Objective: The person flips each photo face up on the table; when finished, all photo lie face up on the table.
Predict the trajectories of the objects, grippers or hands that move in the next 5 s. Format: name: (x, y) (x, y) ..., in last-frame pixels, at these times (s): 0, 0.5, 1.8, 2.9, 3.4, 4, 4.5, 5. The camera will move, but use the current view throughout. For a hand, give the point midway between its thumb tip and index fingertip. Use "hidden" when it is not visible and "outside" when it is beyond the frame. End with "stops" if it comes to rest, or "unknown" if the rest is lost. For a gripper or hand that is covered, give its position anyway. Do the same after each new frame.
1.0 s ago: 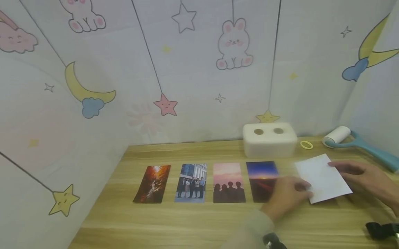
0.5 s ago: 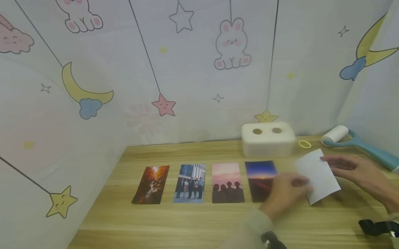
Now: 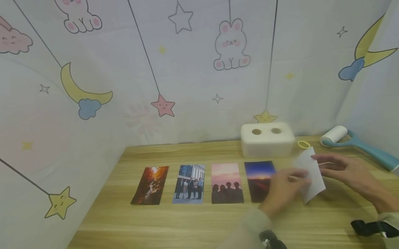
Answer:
left hand: (303, 176) (300, 172) (291, 167) (282, 169) (284, 173) (286, 176) stops
right hand: (310, 162) (303, 161) (295, 167) (306, 163) (308, 163) (307, 167) stops

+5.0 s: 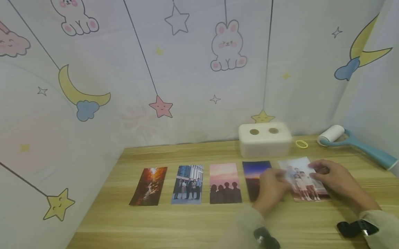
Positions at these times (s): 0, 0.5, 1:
left hand: (284, 178) (285, 178) (270, 169)
right hand: (304, 169) (306, 168) (308, 160)

